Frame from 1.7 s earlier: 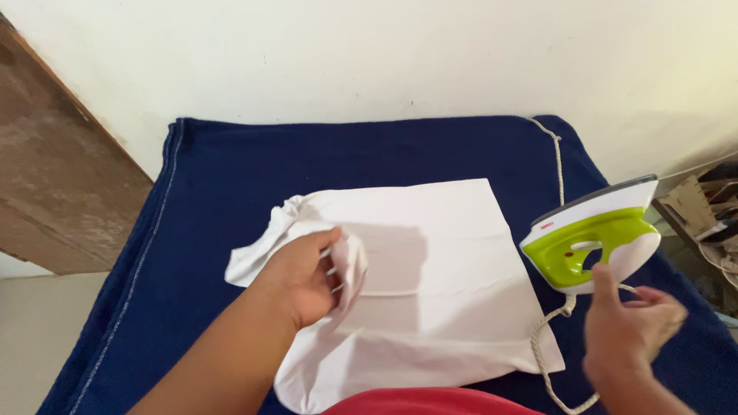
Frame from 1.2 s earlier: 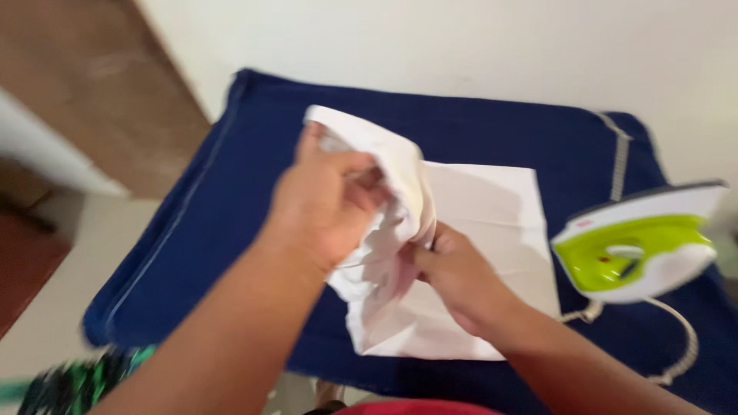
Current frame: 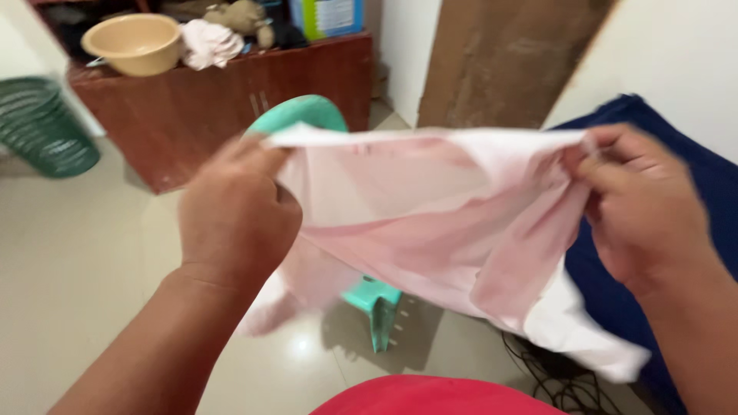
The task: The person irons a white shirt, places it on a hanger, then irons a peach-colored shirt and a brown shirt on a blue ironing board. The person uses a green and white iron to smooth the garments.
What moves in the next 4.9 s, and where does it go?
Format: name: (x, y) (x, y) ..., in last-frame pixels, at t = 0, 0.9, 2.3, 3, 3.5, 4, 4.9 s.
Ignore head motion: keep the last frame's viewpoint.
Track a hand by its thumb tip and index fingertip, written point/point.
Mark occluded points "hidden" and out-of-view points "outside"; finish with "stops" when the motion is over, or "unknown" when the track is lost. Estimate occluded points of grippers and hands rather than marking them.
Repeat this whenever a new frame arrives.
white shirt: (432, 219) (309, 207) (260, 174) (299, 179) (292, 139) (313, 134) (334, 85)
black plastic hanger: hidden hidden (382, 144) (415, 129) (377, 69) (362, 54) (371, 41)
left hand: (273, 185)/(296, 157) (244, 195)/(251, 180) (281, 124)/(283, 124) (324, 120)/(324, 118) (368, 74)/(333, 82) (346, 56)/(313, 65) (347, 39)/(323, 51)
right hand: (575, 149)/(576, 142) (366, 220)/(361, 219) (462, 171)/(441, 155) (470, 143)/(471, 125) (401, 105)/(406, 100) (411, 163)/(423, 149) (458, 66)/(468, 50)

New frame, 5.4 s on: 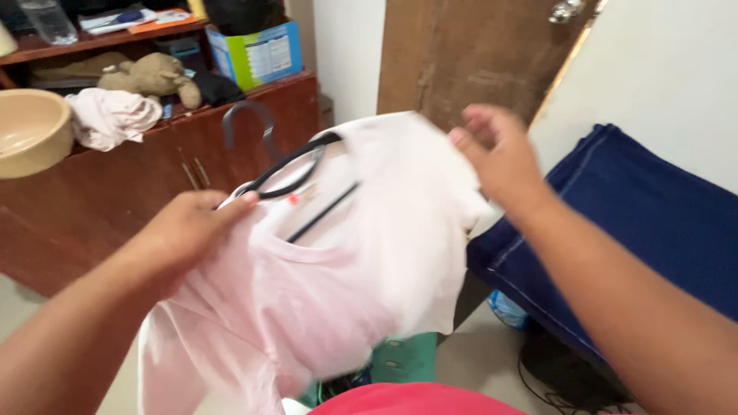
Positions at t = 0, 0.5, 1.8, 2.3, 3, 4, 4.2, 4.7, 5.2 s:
white shirt: (334, 271) (311, 320) (371, 293) hidden hidden hidden hidden hidden hidden
black plastic hanger: (286, 171) (238, 243) hidden hidden hidden hidden hidden hidden hidden
left hand: (251, 198)/(252, 230) (226, 272)/(197, 275) (581, 384)/(577, 366) outside outside unknown
right hand: (452, 139)/(464, 118) (393, 243)/(398, 229) outside outside unknown

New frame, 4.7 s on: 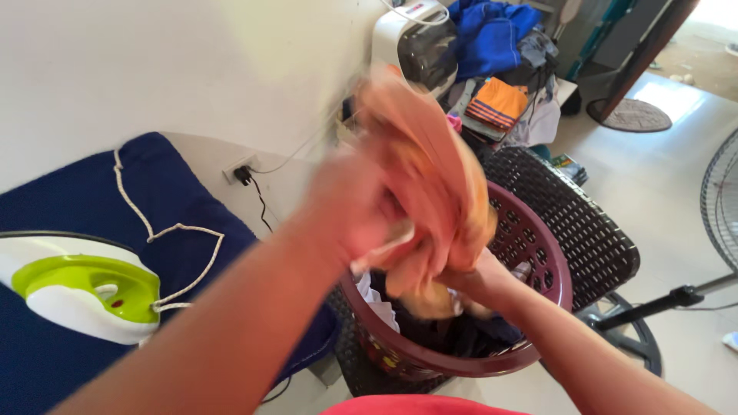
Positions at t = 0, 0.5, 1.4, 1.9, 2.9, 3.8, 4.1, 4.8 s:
peach shirt: (429, 190) (359, 255) outside outside outside outside outside outside
left hand: (390, 136)/(404, 135) (273, 225)/(342, 216) outside outside outside outside outside outside
right hand: (432, 270)/(429, 248) (373, 147)/(331, 161) outside outside outside outside outside outside

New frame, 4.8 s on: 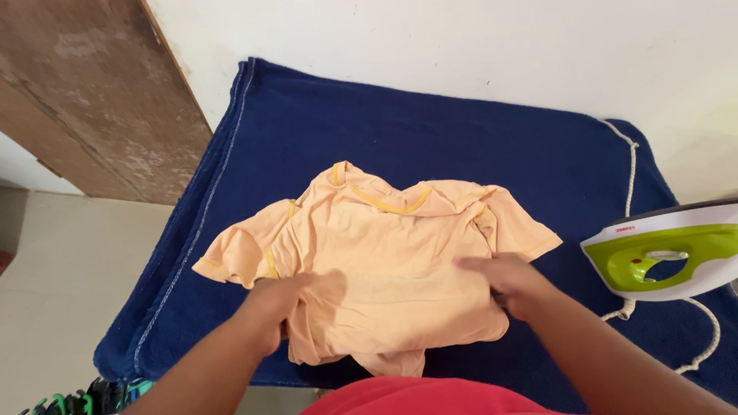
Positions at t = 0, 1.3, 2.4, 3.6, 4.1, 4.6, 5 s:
peach shirt: (386, 265) (382, 280) outside outside outside stops
left hand: (310, 280)/(316, 289) (270, 256)/(272, 257) outside outside outside outside outside
right hand: (458, 263)/(462, 270) (483, 250)/(479, 249) outside outside outside outside outside

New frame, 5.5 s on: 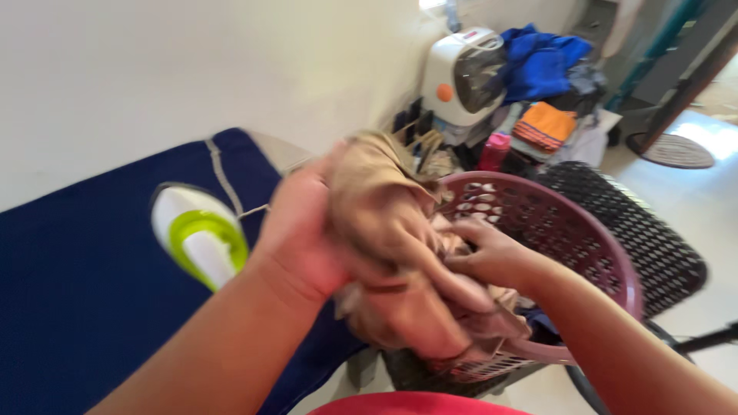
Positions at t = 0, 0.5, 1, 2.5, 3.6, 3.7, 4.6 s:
brown shirt: (404, 254) (32, 272) outside outside outside outside outside
left hand: (354, 130)/(396, 142) outside outside outside outside outside outside
right hand: (438, 258)/(433, 225) (348, 106)/(337, 94) (90, 235)/(89, 212) (101, 323)/(118, 288) outside outside outside

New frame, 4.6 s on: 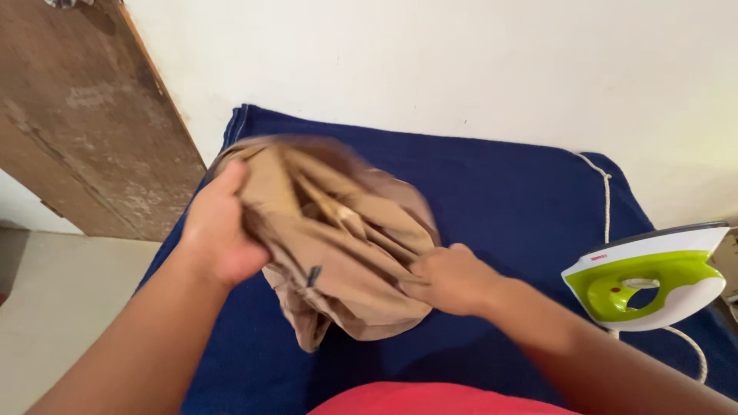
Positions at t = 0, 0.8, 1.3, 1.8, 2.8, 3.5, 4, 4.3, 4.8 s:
brown shirt: (334, 242) (347, 257) (370, 249) (397, 267) (474, 230) (387, 247) (400, 248) (410, 244) (414, 251)
left hand: (242, 162)/(283, 156) (269, 223)/(271, 222) (299, 183)/(343, 188) (413, 236)/(428, 245) (459, 293)/(419, 286) (417, 194)/(430, 190) (389, 210)/(384, 185) (427, 195)/(427, 181) (430, 211)/(426, 188)
right hand: (402, 290)/(424, 289) (456, 205)/(448, 210) (466, 222)/(479, 208) (373, 218)/(362, 206) (434, 189)/(431, 183) (440, 262)/(463, 267) (453, 209)/(434, 183) (469, 182)/(466, 168) (463, 197)/(453, 190)

